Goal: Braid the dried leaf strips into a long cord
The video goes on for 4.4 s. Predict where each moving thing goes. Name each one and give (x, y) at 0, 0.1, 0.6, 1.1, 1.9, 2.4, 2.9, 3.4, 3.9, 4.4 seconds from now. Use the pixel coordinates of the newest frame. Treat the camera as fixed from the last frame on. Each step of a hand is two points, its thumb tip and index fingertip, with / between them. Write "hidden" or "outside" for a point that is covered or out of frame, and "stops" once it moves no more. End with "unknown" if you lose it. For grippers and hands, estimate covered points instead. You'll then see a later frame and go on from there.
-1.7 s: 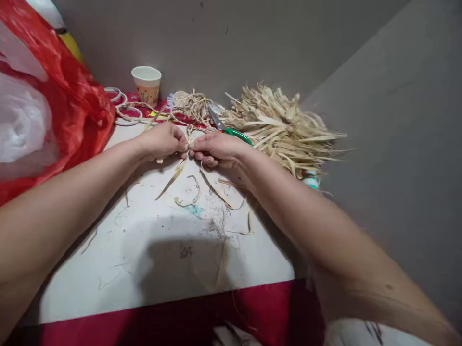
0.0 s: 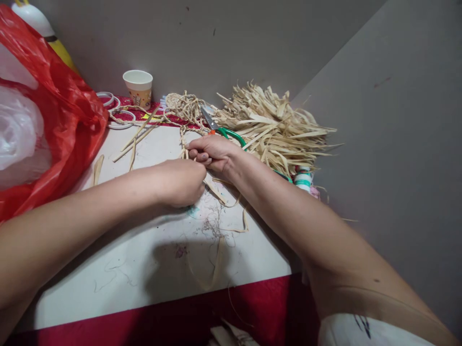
braided leaf cord: (183, 146) (183, 135) (185, 145) (184, 144) (184, 146) (185, 146) (184, 144) stops
left hand: (200, 189)/(195, 196) (201, 183)/(189, 193) (189, 154)/(189, 152) (182, 149)/(180, 155) (186, 151)/(183, 156) (186, 152)/(181, 155) (185, 150)/(184, 155) (186, 151)/(180, 152) (184, 144)/(179, 147) (186, 146)/(182, 151)
right hand: (187, 150)/(194, 148) (187, 149)/(194, 146) (186, 150)/(192, 149) (184, 155)/(188, 156) (186, 155)/(190, 155) (190, 153)/(193, 152) (188, 151)/(187, 155) (183, 158)/(181, 166) (190, 137)/(190, 145) (182, 145)/(192, 151)

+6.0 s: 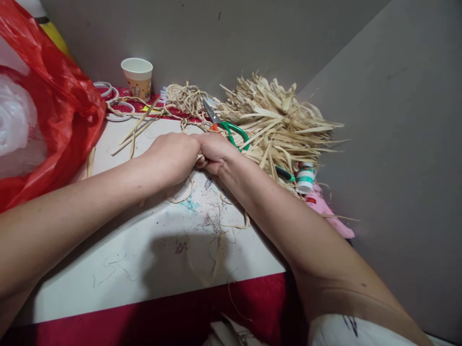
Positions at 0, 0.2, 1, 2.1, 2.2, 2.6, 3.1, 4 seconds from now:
braided leaf cord: (185, 126) (200, 146) (180, 139) (181, 139) (182, 140) (182, 138) stops

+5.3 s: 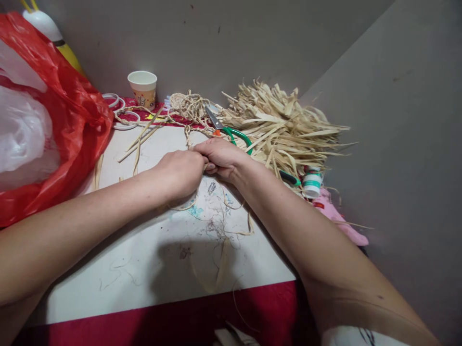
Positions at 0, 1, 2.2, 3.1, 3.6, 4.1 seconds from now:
left hand: (201, 176)/(199, 176) (188, 154)/(189, 158) (190, 156)/(183, 154) (191, 153)/(184, 154) (189, 154)/(179, 150) (192, 151)/(182, 149)
right hand: (190, 155)/(203, 155) (189, 155)/(190, 160) (194, 155)/(200, 159) (194, 156)/(193, 161) (190, 167)/(196, 176) (190, 146)/(192, 156)

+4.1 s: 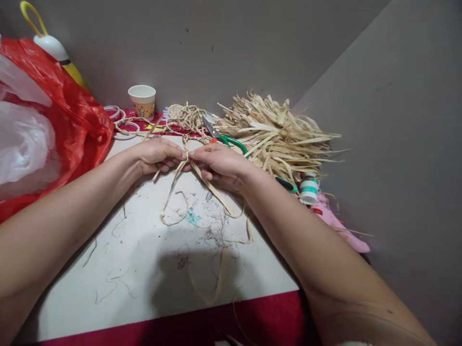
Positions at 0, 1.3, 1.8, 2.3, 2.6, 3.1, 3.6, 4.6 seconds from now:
left hand: (189, 160)/(180, 158) (198, 195)/(201, 188) (188, 161)/(189, 160) (185, 169)/(184, 171) (184, 169)/(182, 172) (189, 166)/(185, 171) (186, 165)/(183, 171) (190, 164)/(187, 165)
right hand: (188, 155)/(190, 165) (190, 165)/(200, 165) (187, 161)/(190, 165) (187, 168)/(187, 171) (187, 169)/(187, 173) (186, 168)/(189, 172) (190, 170)/(195, 171) (168, 200)/(182, 210)

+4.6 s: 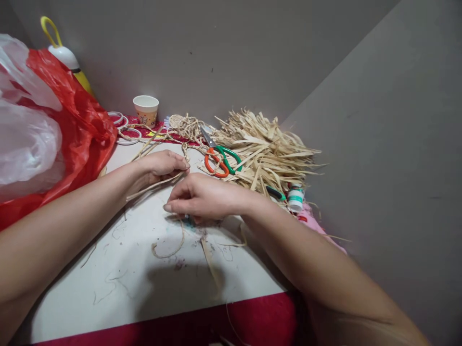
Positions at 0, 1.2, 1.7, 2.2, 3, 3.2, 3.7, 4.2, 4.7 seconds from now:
dried leaf strip: hidden (238, 205) (238, 205) (238, 211) (213, 216) (214, 218) (212, 212) (210, 215) (214, 197)
right hand: (171, 203)/(183, 213) (279, 141)/(281, 147) (246, 195)/(246, 198) (222, 190)/(225, 194) (194, 176)/(200, 181) (195, 181)/(202, 185) (197, 173)/(200, 179) (194, 168)/(200, 172) (200, 175)/(207, 176)

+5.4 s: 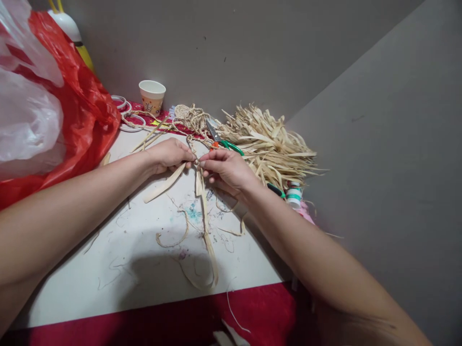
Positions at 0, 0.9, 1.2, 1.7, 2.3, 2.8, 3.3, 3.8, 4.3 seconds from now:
left hand: (198, 160)/(195, 165) (196, 160)/(195, 163) (198, 158)/(195, 164) (198, 160)/(197, 165) (195, 164)/(195, 167) (197, 167)/(195, 168) (197, 166)/(196, 166) (194, 167)/(194, 168) (189, 166)/(193, 168)

